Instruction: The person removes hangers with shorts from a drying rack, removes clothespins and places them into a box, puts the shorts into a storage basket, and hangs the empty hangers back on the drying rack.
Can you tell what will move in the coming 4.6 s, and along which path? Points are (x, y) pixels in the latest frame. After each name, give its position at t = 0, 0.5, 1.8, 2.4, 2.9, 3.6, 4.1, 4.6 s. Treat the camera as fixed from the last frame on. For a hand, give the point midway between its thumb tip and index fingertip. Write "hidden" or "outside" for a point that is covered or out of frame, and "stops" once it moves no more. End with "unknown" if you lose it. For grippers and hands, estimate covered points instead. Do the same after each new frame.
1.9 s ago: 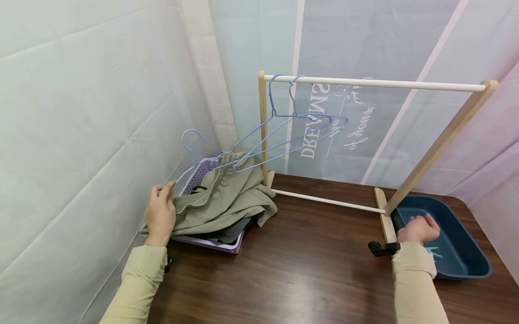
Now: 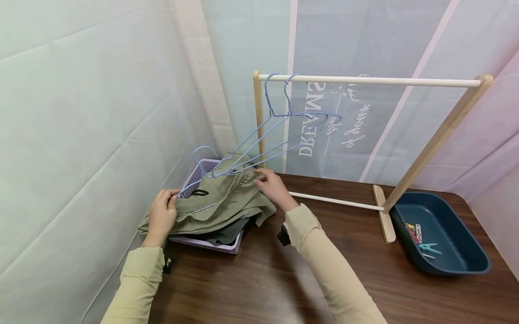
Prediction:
blue wire hanger: (211, 190) (210, 192) (207, 183) (205, 181) (199, 179) (198, 181) (198, 180) (212, 175)
khaki green shorts: (220, 202) (218, 201) (216, 195) (215, 193) (209, 197) (206, 198) (205, 199) (198, 202)
left hand: (178, 195) (181, 198) (183, 193) (180, 193) (171, 193) (167, 197) (169, 191) (185, 182)
right hand: (257, 175) (243, 178) (264, 166) (269, 169) (257, 172) (249, 182) (244, 184) (251, 189)

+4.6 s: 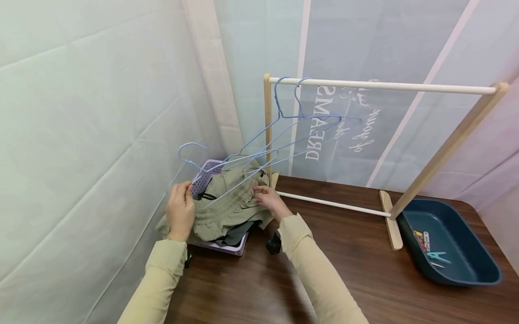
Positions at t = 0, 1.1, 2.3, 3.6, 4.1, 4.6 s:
blue wire hanger: (221, 178) (262, 159) (312, 147) (329, 152) (335, 144) (337, 145)
left hand: (193, 185) (247, 155) (298, 153) (330, 147) (337, 135) (346, 132)
right hand: (258, 192) (299, 197) (449, 146) (458, 137) (459, 138) (462, 139)

